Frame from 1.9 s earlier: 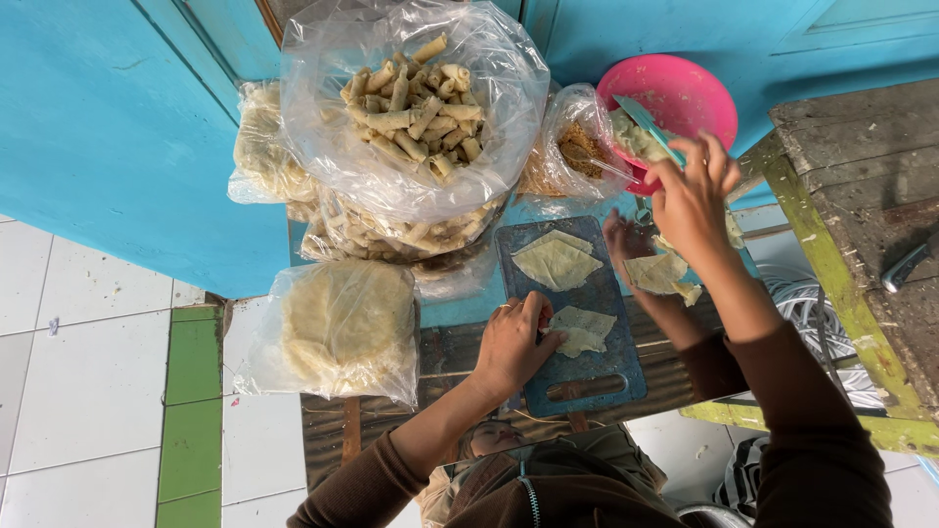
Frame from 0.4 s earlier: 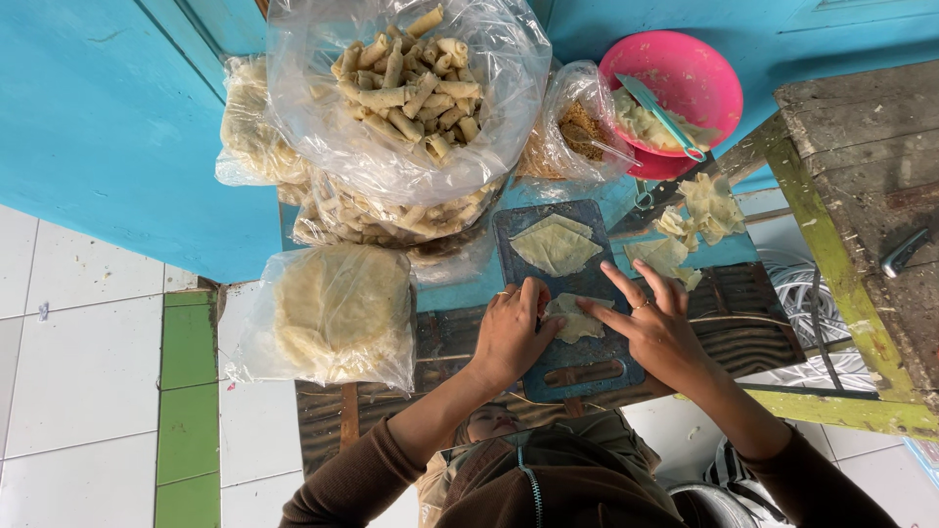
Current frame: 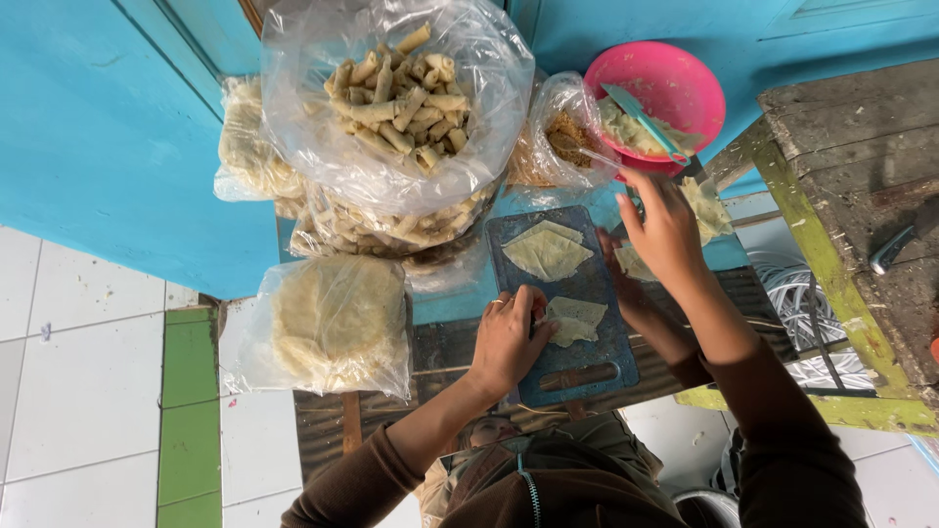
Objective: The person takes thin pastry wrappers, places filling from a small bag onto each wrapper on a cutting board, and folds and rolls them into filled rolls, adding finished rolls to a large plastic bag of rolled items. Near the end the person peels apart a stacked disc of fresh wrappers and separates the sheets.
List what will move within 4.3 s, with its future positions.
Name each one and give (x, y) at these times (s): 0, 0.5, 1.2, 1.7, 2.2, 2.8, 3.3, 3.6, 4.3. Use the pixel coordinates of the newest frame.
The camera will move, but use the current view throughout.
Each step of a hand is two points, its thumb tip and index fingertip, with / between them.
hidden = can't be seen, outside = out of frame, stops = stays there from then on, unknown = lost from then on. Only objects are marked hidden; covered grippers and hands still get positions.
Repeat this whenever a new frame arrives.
small clear plastic spoon: (596, 155) (593, 158) (587, 161) (601, 154) (584, 160) (603, 168) (599, 315) (595, 322) (624, 166)
left hand: (552, 326)/(537, 305) (542, 326)/(532, 305) (541, 328)/(534, 308) (541, 327)/(532, 303) (540, 329)/(533, 302) (544, 330)/(535, 299) (540, 335)/(539, 298) (533, 334)/(537, 298) (530, 326)/(532, 296)
right hand: (622, 198)/(624, 175) (614, 176)/(610, 156) (619, 171)/(620, 159) (633, 166)/(632, 155) (601, 172)/(601, 161) (645, 193)/(646, 179) (647, 328)/(642, 312) (643, 334)/(641, 319) (670, 191)/(675, 181)

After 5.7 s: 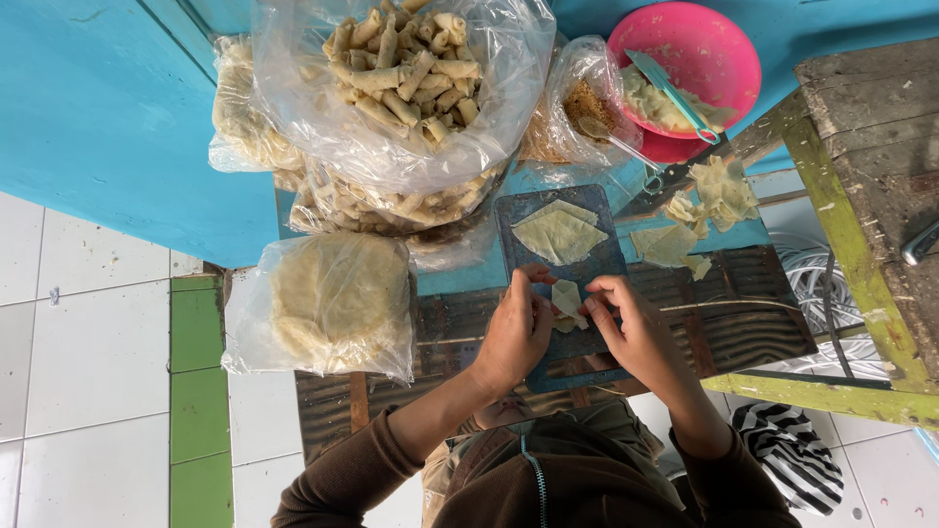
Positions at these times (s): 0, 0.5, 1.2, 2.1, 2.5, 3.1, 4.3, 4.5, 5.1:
thin pastry wrapper: (568, 304) (565, 303) (563, 297) (564, 297) (564, 296) (563, 291) (571, 247) (603, 110) (319, 45)
left hand: (543, 304)/(542, 274) (544, 327)/(562, 307) (563, 311)/(561, 292) (558, 313)/(565, 291) (559, 303)/(547, 285) (557, 293)/(544, 289) (531, 249)/(521, 228) (539, 221)/(526, 208) (537, 227)/(528, 214)
right hand: (589, 304)/(591, 288) (577, 342)/(575, 313) (577, 309)/(578, 299) (579, 311)/(576, 301) (575, 307)/(574, 296) (571, 295)/(576, 287) (593, 257)/(581, 234) (618, 133)/(646, 124) (669, 96)/(658, 90)

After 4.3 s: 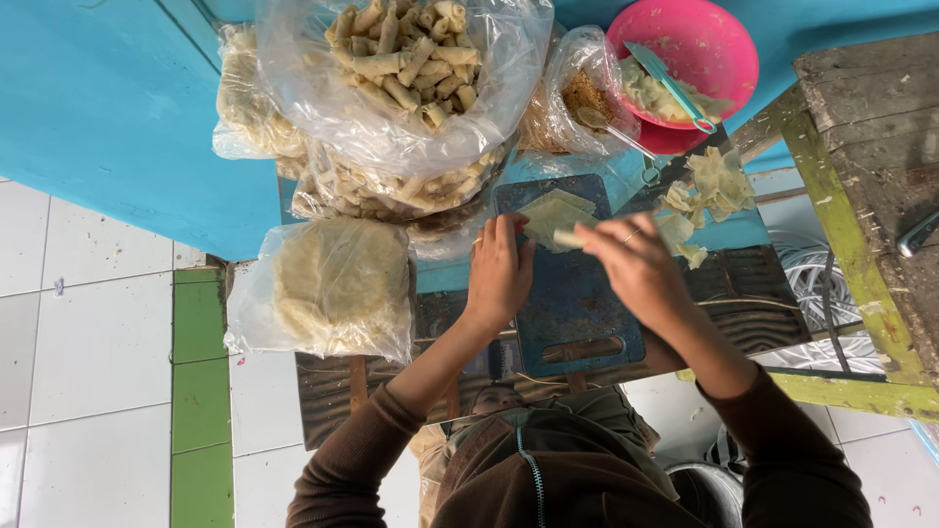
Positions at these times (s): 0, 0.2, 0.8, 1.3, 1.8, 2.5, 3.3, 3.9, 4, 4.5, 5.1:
thin pastry wrapper: (571, 239) (603, 102) (322, 32) stops
left hand: (531, 240)/(521, 220) (539, 213)/(526, 199) (536, 219)/(527, 206) (530, 220)/(520, 209) stops
right hand: (592, 247)/(580, 225) (616, 121)/(644, 112) (669, 89)/(658, 83) (628, 127)/(632, 105) (643, 124)/(643, 105) (594, 223)/(571, 210) (599, 207)/(551, 193) (609, 209)/(558, 187) (611, 209)/(564, 181) (599, 225)/(561, 192) (637, 147)/(621, 123)

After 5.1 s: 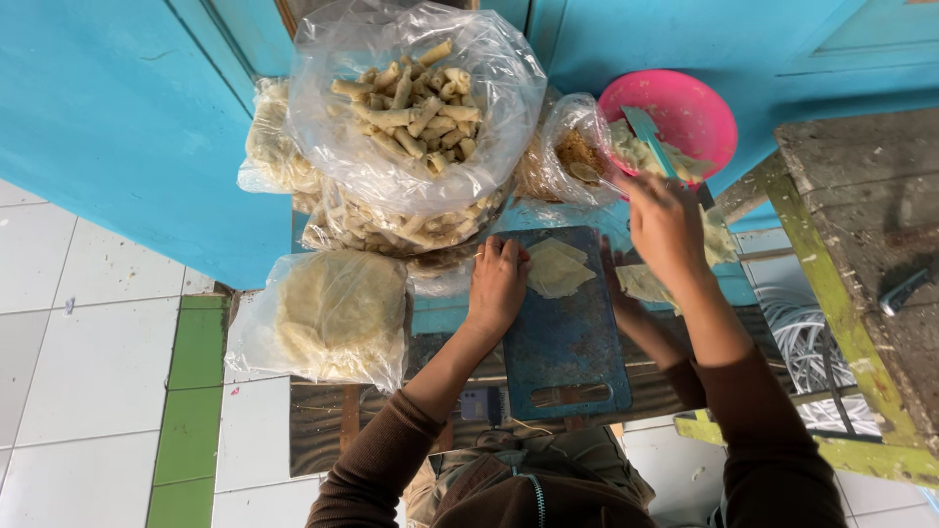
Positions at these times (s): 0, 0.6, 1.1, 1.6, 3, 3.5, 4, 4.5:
small clear plastic spoon: (603, 179) (604, 183) (595, 182) (590, 189) (580, 272) (589, 163) (604, 235) (581, 276)
left hand: (527, 265)/(520, 256) (523, 270)/(516, 254) (535, 269)/(529, 265) (536, 269)/(527, 256) (529, 272)/(523, 240) (527, 271)/(523, 241) (535, 279)/(522, 244) (542, 287)/(526, 242)
right hand: (633, 199)/(618, 177) (615, 201)/(614, 185) (611, 200)/(611, 190) (602, 206)/(600, 195) (615, 289)/(608, 270) (595, 174)/(595, 166) (633, 260)/(628, 245) (620, 313)/(605, 292)

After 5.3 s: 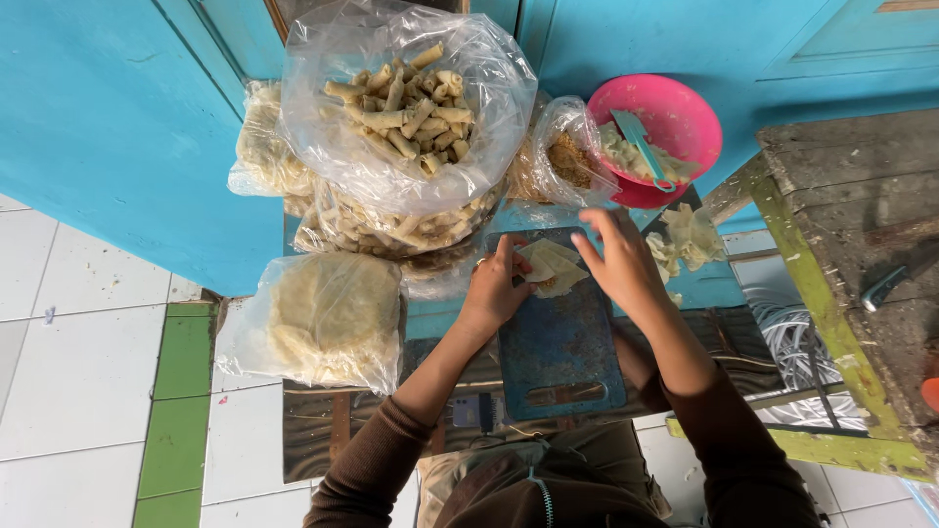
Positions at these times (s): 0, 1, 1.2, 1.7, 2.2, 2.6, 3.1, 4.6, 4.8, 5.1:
small clear plastic spoon: (594, 176) (594, 176) (594, 176) (594, 176) (594, 176) (594, 176) (594, 176) (578, 167) stops
left hand: (534, 291)/(522, 248) (528, 279)/(530, 273) (529, 275)/(529, 266) (536, 276)/(536, 269) (543, 271)/(531, 268) (544, 275)/(537, 268) (539, 259)/(526, 247) (536, 264)/(527, 249) (519, 278)/(513, 257) (517, 287)/(512, 267)
right hand: (575, 238)/(587, 219) (549, 291)/(553, 274) (549, 281)/(550, 273) (552, 280)/(555, 273) (557, 279)/(562, 268) (559, 279)/(564, 270) (570, 282)/(558, 264) (580, 181)/(586, 169) (574, 186)/(580, 169) (579, 176)/(581, 167)

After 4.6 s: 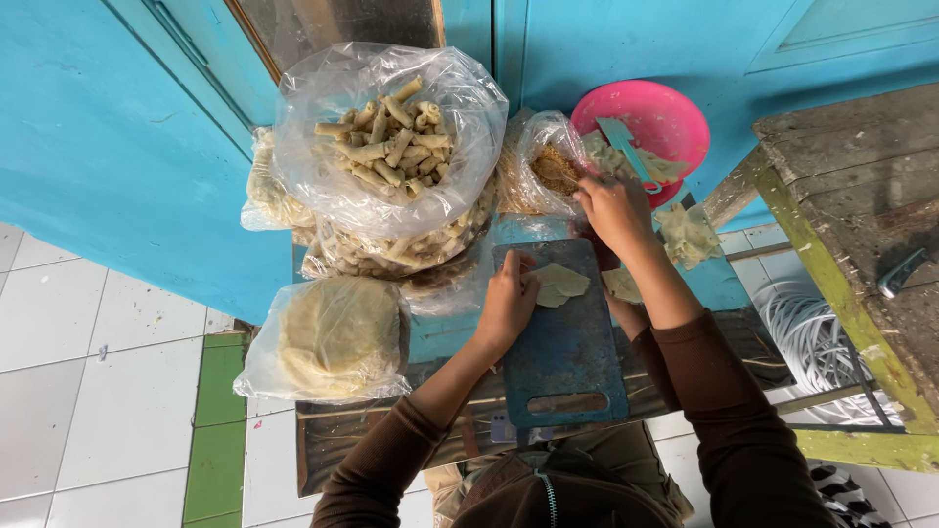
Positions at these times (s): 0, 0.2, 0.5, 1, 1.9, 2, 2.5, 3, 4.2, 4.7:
small clear plastic spoon: (572, 177) (570, 180) (569, 180) (566, 192) (576, 303) (568, 308) (566, 292) (583, 191) stops
thin pastry wrapper: (558, 285) (544, 291) (543, 295) (533, 301) stops
left hand: (540, 275)/(530, 261) (524, 289)/(516, 270) (522, 299)/(515, 279) (515, 309)/(506, 289) (540, 318)/(513, 282) (538, 317)/(513, 281) (520, 314)/(508, 278) (529, 327)/(516, 286) (523, 311)/(523, 301) (530, 305)/(522, 303)
right hand: (576, 191)/(581, 179) (571, 196)/(575, 179) (574, 186)/(576, 177) (574, 193)/(573, 189) (610, 314)/(600, 306) (600, 322)/(593, 309) (601, 316)/(592, 301) (564, 271)/(579, 261) (542, 307)/(546, 299) (550, 305)/(554, 300)

